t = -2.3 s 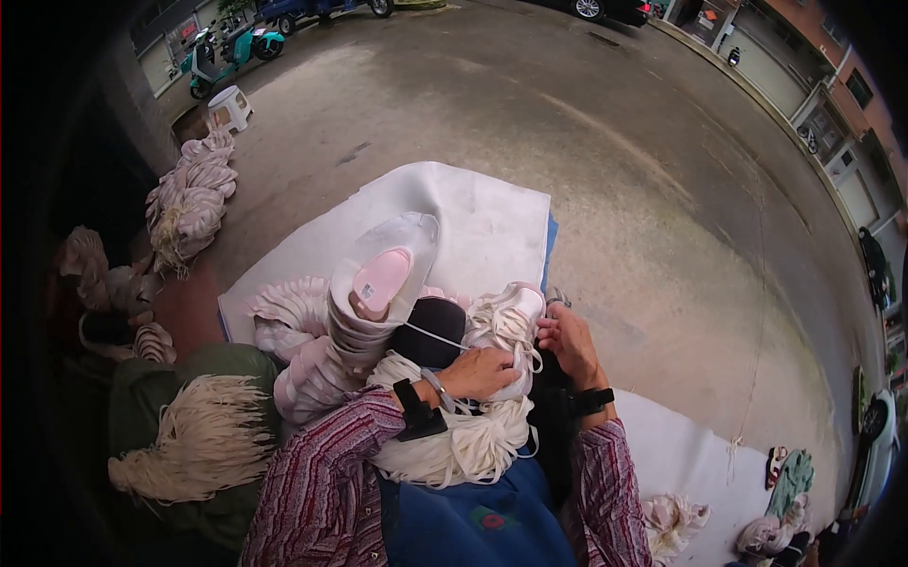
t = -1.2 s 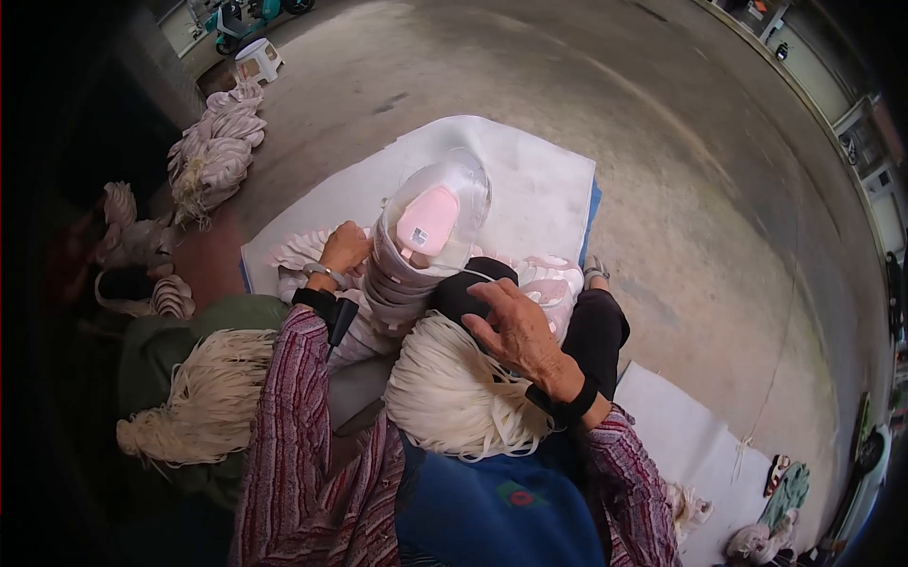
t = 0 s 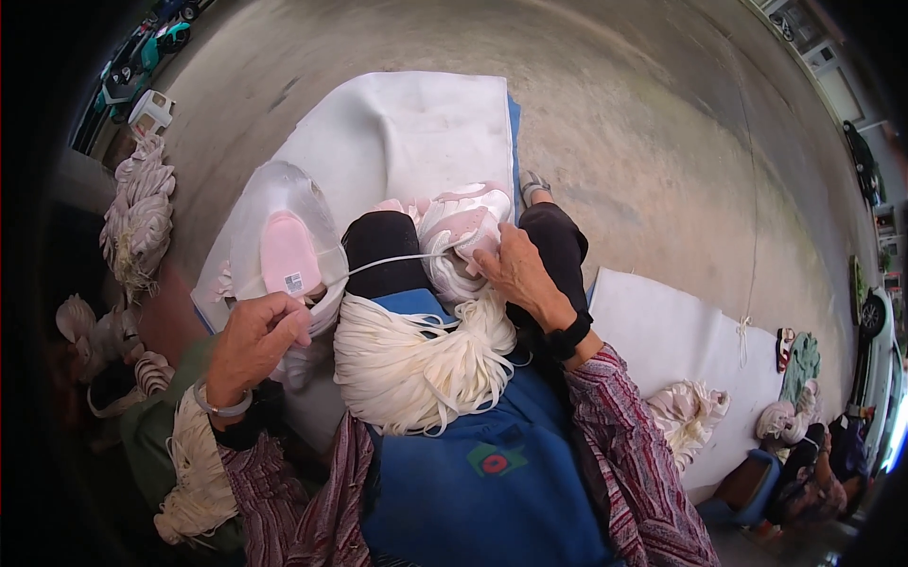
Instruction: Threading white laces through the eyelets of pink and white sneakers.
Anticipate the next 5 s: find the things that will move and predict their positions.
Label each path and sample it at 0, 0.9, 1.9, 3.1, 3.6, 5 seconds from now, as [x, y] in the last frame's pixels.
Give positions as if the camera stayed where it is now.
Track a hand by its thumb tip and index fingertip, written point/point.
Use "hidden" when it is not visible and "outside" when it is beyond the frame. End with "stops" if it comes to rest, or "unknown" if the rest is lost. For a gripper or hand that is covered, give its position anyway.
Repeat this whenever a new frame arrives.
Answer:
pink and white sneaker upper: [461, 238] [458, 222] [444, 234] [330, 275] [403, 272] [424, 302]
stack of nested unlaced sneaker uppers: [418, 220] [493, 223] [477, 222] [416, 241] [457, 214] [480, 225]
left hand: [302, 317]/[305, 325] [409, 264]/[402, 226] [413, 251]/[408, 203] [318, 302]/[306, 277] [359, 306]/[338, 247] [401, 196]/[423, 220]
right hand: [479, 255]/[498, 237] [481, 233]/[495, 225] [481, 242]/[468, 252] [453, 217]/[435, 215] [477, 212]/[449, 215] [508, 209]/[484, 214]

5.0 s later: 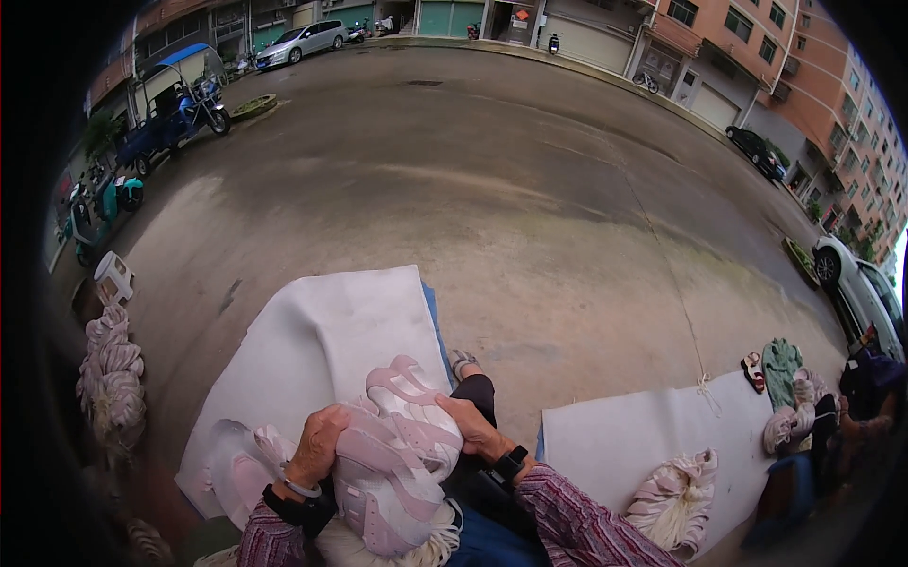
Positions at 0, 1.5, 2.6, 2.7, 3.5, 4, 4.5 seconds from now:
pink and white sneaker upper: [383, 482] [372, 444] [402, 426] [401, 425] [400, 427] [405, 426] [410, 427]
stack of nested unlaced sneaker uppers: [418, 411] [425, 413] [355, 414] stops
left hand: [346, 410]/[368, 423] [371, 475]/[371, 460] [442, 483]/[434, 472] [445, 482]/[438, 471] [410, 479]/[393, 434] [405, 473]/[402, 434] [398, 466]/[409, 430]
right hand: [435, 395]/[418, 402] [448, 399]/[437, 401] [428, 427]/[440, 422] [426, 429]/[439, 422] [432, 440]/[430, 418] [438, 446]/[440, 427] [438, 450]/[444, 440]

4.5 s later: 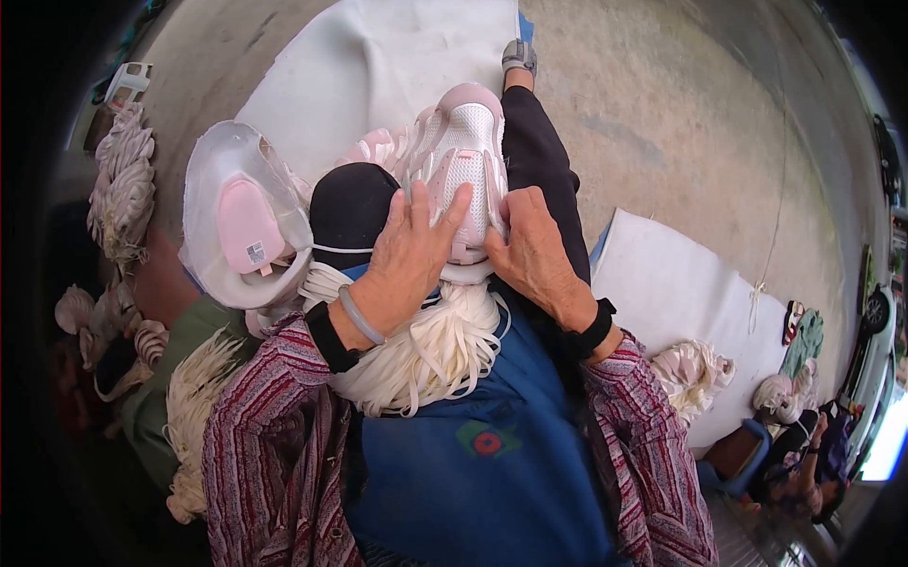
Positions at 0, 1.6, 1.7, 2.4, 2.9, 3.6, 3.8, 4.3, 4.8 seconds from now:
bundle of white laces: [418, 349] [444, 336] [443, 334] [429, 324] [436, 317] [442, 335] [446, 346] stops
single white shoelace: hidden hidden hidden [591, 291] [704, 299] [606, 260] [491, 222] [445, 247] [458, 214]
left hand: [429, 237]/[463, 187] [474, 364]/[479, 311] [479, 363]/[482, 303] [497, 356]/[497, 280] [496, 347]/[499, 286] [530, 385]/[553, 335] [521, 352]/[539, 301] [257, 174]/[275, 153] [381, 199]/[393, 175]
right hand: [496, 228]/[509, 214] [543, 306]/[534, 292] [543, 304]/[535, 291] [641, 261]/[632, 270] [849, 322]/[849, 322] [837, 246]/[832, 241] [547, 274]/[538, 291] [612, 269]/[608, 278] [550, 199]/[544, 219]

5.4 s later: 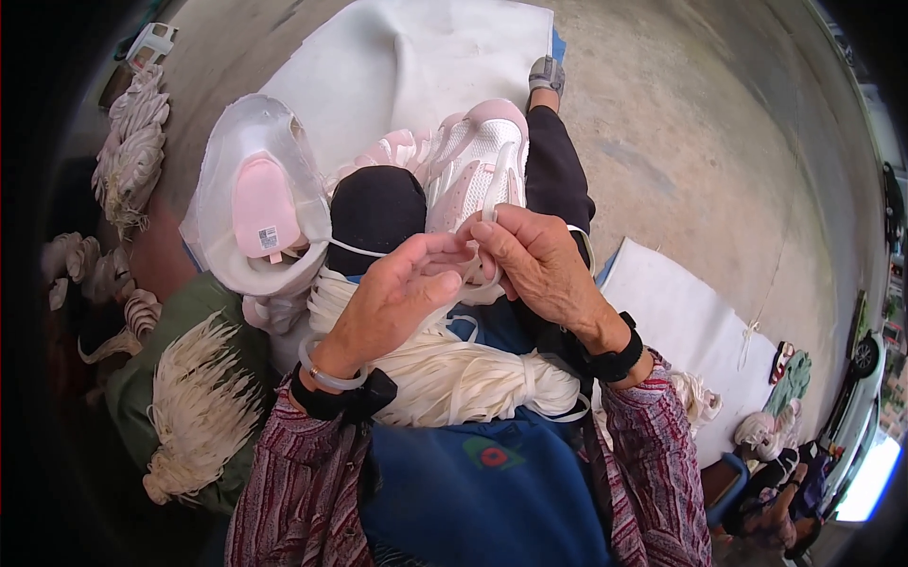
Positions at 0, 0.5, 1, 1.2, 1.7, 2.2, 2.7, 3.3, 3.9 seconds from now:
pink and white sneaker upper: [480, 173] [480, 173] [480, 173] [480, 173] [484, 199] stops
single white shoelace: [482, 255] [452, 247] [468, 272] [477, 261] [479, 264] stops
left hand: [453, 286]/[463, 253] [397, 189]/[432, 199] [441, 209]/[458, 208] [426, 174]/[439, 155] [477, 174]/[474, 163] [481, 172]/[479, 160] [478, 172]/[480, 158] stops
right hand: [481, 222]/[468, 242] [467, 255]/[453, 258] [519, 197]/[508, 202] [539, 168]/[534, 169] [514, 178]/[514, 173] [514, 178]/[517, 176] [514, 177]/[516, 173] [510, 177]/[511, 170] [508, 173]/[508, 166]

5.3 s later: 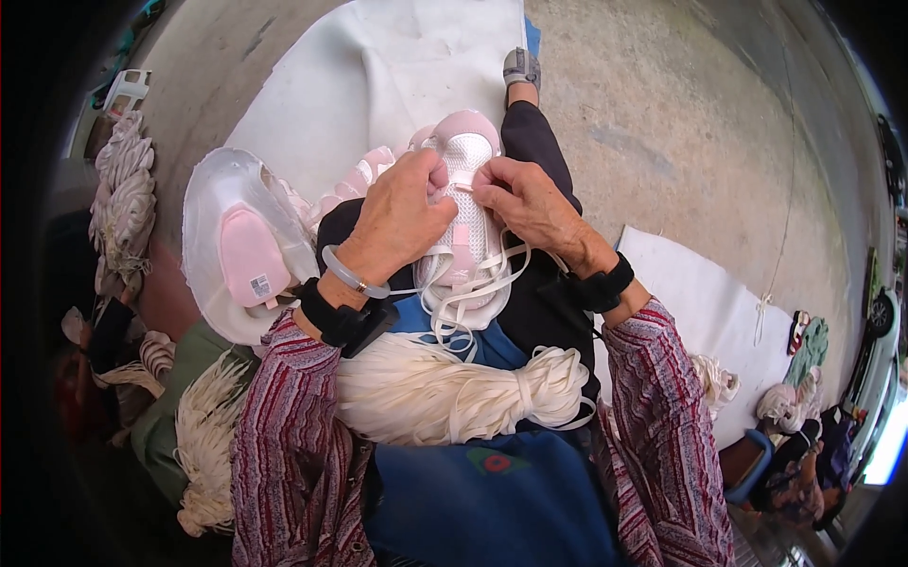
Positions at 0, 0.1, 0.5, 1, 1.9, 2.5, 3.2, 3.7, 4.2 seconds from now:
single white shoelace: [461, 291] [461, 291] [459, 295] [454, 296] [460, 296] [465, 293] [461, 292] [458, 290] [420, 212]
left hand: [444, 198]/[437, 178] [445, 194]/[440, 173] [434, 198]/[439, 180] [445, 192]/[446, 176] [458, 192]/[454, 178] [460, 189]/[460, 178] [444, 187]/[441, 179] [449, 189]/[443, 179] [365, 176]/[364, 182]
right hand: [480, 191]/[482, 197] [480, 191]/[484, 197] [473, 199]/[476, 192] [478, 188]/[474, 171] [484, 194]/[480, 177] [483, 186]/[484, 179] [483, 189]/[487, 188] [480, 192]/[482, 186] [481, 211]/[471, 182]

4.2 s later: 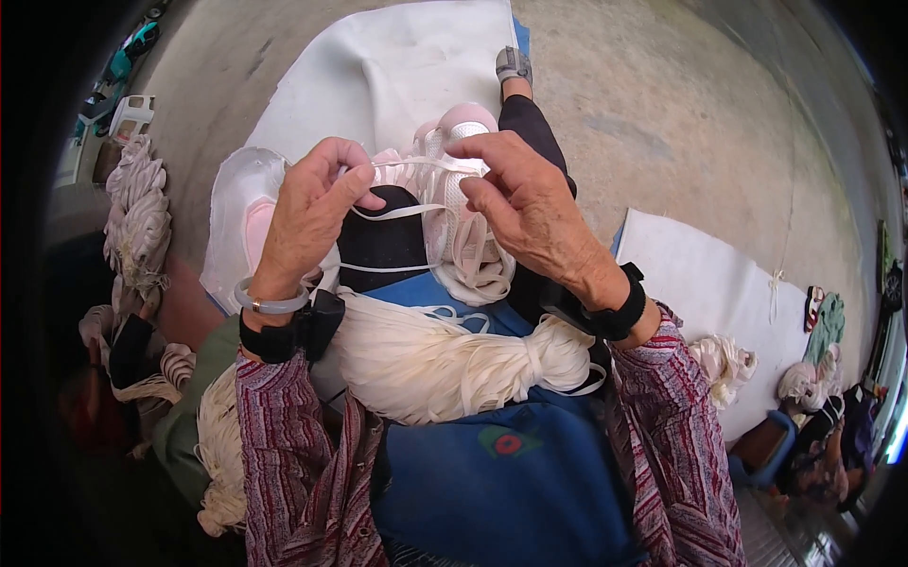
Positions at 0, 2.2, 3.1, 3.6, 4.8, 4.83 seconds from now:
single white shoelace: [418, 191] [273, 295] [359, 254] [431, 291] [464, 171] [466, 172]
left hand: [368, 163]/[368, 170] [91, 404]/[90, 374] [444, 250]/[461, 241] [148, 293]/[162, 266] [419, 171]/[418, 165] [421, 170]/[422, 164]
right hand: [473, 185]/[462, 161] [502, 228]/[501, 222] [448, 245]/[442, 225] [875, 207]/[864, 188] [519, 158]/[512, 149] [523, 156]/[513, 147]

